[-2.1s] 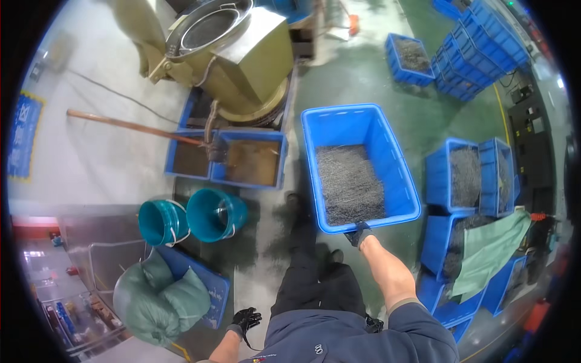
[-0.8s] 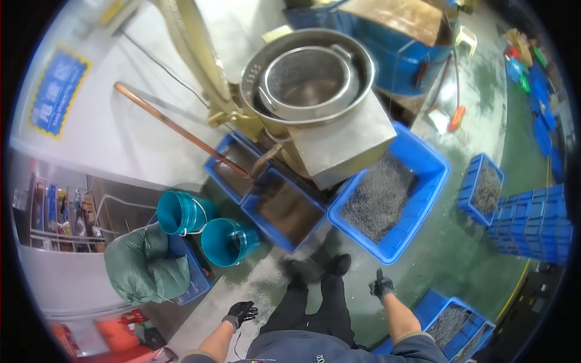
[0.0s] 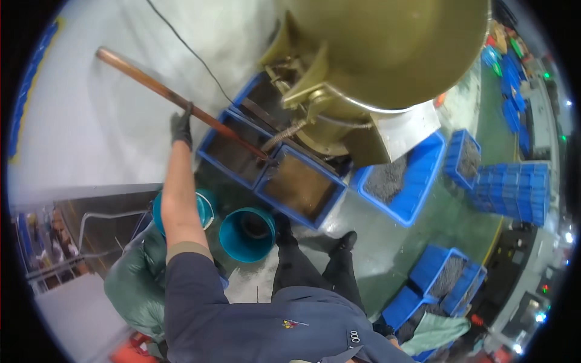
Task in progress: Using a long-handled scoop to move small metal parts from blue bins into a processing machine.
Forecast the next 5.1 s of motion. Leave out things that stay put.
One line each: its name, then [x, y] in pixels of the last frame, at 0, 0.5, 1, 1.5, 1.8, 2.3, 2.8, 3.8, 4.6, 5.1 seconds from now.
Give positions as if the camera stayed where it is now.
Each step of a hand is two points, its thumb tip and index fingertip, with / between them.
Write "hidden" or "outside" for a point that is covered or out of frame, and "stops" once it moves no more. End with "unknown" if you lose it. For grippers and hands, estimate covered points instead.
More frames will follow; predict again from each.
wooden-handled metal shovel: [195, 112] [205, 118] [243, 176] [492, 339] [514, 264] [497, 177] [478, 187] [405, 284] [407, 249] [395, 237]
clump of thin metal pins: hidden hidden hidden hidden hidden hidden hidden hidden [420, 165] [399, 161]
left hand: [190, 105]/[176, 111] [206, 106]/[209, 108] [261, 173]/[265, 170] [489, 354]/[501, 339] [535, 250]/[532, 242] [482, 179]/[476, 175] [449, 210]/[453, 193] [388, 323]/[391, 319] [408, 299]/[401, 305] [393, 308]/[389, 312]
right hand: [373, 326]/[371, 325] [383, 330]/[381, 330] [396, 281]/[392, 282] [443, 244]/[438, 240] [513, 237]/[509, 218] [539, 152]/[533, 139] [501, 211]/[505, 197] [378, 297]/[372, 295] [397, 234]/[396, 235] [387, 203]/[385, 205]

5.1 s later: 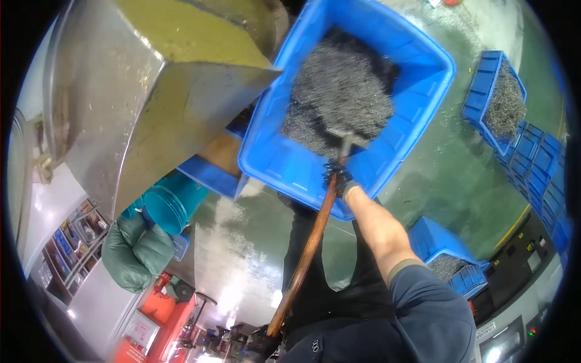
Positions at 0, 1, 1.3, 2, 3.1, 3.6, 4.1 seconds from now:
wooden-handled metal shovel: [317, 231] [304, 266] [271, 298] [222, 343] [143, 300] [149, 267] [171, 334]
clump of thin metal pins: [345, 93] [350, 114] [346, 183] outside hidden hidden hidden
left hand: [266, 335]/[265, 335] [252, 341]/[258, 338] [240, 347]/[237, 342] outside [182, 355]/[184, 347] [190, 344]/[203, 344] [201, 347]/[201, 339]
right hand: [334, 161]/[330, 165] [321, 194]/[320, 198] [302, 224]/[302, 232] [283, 252]/[281, 261] [88, 130]/[91, 133] [112, 106]/[126, 94] [78, 289]/[83, 265]

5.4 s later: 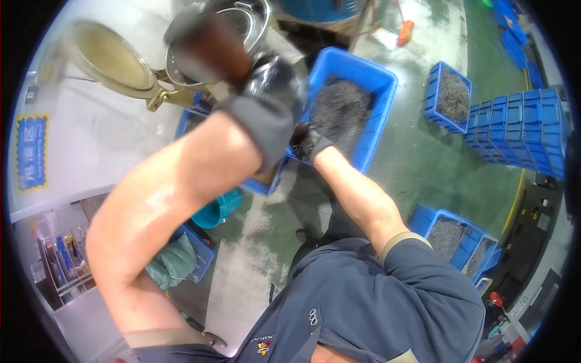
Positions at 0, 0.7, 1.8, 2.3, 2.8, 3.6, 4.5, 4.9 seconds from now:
wooden-handled metal shovel: [263, 91] [255, 214] [306, 173] [331, 179] [335, 191] [302, 218] [243, 232] [217, 203]
clump of thin metal pins: hidden hidden [341, 104] [345, 97] [348, 105] [346, 108] [320, 75] [247, 20]
left hand: [282, 109]/[283, 104] [209, 283]/[197, 264] [292, 219]/[289, 223] [323, 249]/[316, 257] [310, 277]/[311, 283] [246, 303]/[247, 303] [194, 308]/[187, 302] [188, 299]/[185, 297]
right hand: [295, 122]/[288, 119] [291, 167]/[282, 168] [354, 177]/[350, 181] [329, 146]/[329, 150] [334, 161]/[335, 160] [325, 160]/[325, 165] [305, 128]/[305, 133] [260, 84]/[263, 88]

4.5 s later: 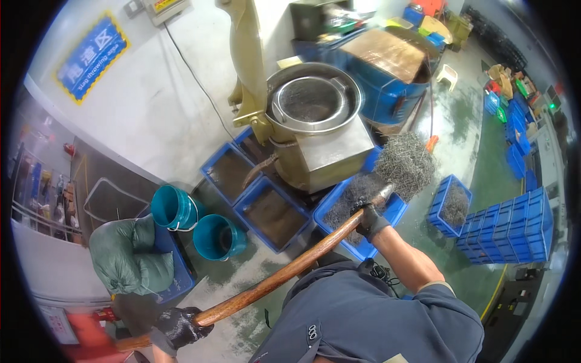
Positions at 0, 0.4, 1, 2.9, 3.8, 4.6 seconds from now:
wooden-handled metal shovel: [298, 265] [288, 232] [285, 207] [292, 263] [308, 264] [307, 240]
clump of thin metal pins: [405, 164] [376, 108] [315, 90] hidden hidden hidden
left hand: [212, 327]/[202, 318] [214, 315]/[206, 312] [252, 285]/[262, 294] [219, 323]/[207, 293] [289, 316]/[282, 297] [260, 283]/[256, 284]
right hand: [359, 200]/[359, 203] [339, 154]/[342, 158] [309, 135]/[309, 137] [323, 244]/[321, 238] [316, 236]/[309, 239] [372, 292]/[374, 290]

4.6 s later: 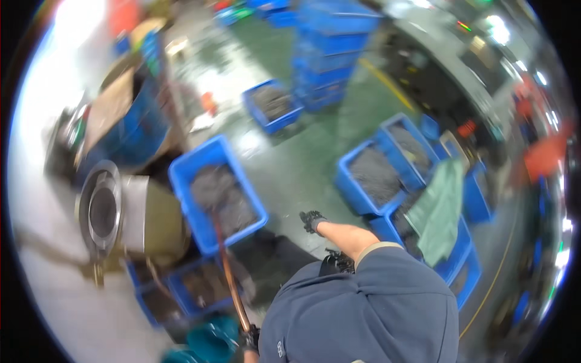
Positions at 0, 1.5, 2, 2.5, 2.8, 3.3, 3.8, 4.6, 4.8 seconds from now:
wooden-handled metal shovel: [227, 268] [228, 254] [241, 228] [250, 231] [255, 231] [250, 254] [228, 299] [174, 299] [145, 302]
clump of thin metal pins: hidden [197, 180] [208, 179] [213, 182] [214, 181] [203, 181] [180, 176] [109, 169] [78, 187]
left hand: [255, 324]/[257, 327] [259, 298]/[263, 303] [270, 265]/[272, 268] [285, 270]/[288, 277] [293, 276]/[298, 282] [297, 330]/[297, 329] outside outside outside
right hand: [302, 224]/[302, 221] [254, 215]/[257, 221] [228, 214]/[232, 219] [236, 216]/[236, 217] [240, 218]/[240, 219] [233, 226]/[234, 226] [211, 229]/[212, 233] [147, 224]/[147, 223] [117, 242]/[119, 244]

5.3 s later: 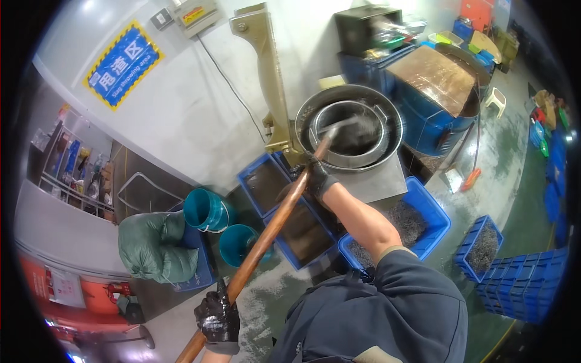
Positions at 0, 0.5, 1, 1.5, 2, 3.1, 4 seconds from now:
wooden-handled metal shovel: [277, 222] [296, 222] [302, 301] [332, 246] [458, 227] [436, 284] [476, 233]
left hand: [231, 302]/[220, 284] [243, 314]/[238, 302] [242, 322]/[239, 318] [355, 258]/[351, 259] [430, 273]/[437, 261] [422, 274]/[420, 276] [441, 234]/[447, 233]
right hand: [309, 149]/[302, 158] [309, 177]/[309, 178] [341, 270]/[331, 276] [373, 268]/[376, 251] [462, 236]/[459, 224] [512, 293]/[509, 290] [530, 213]/[527, 203]

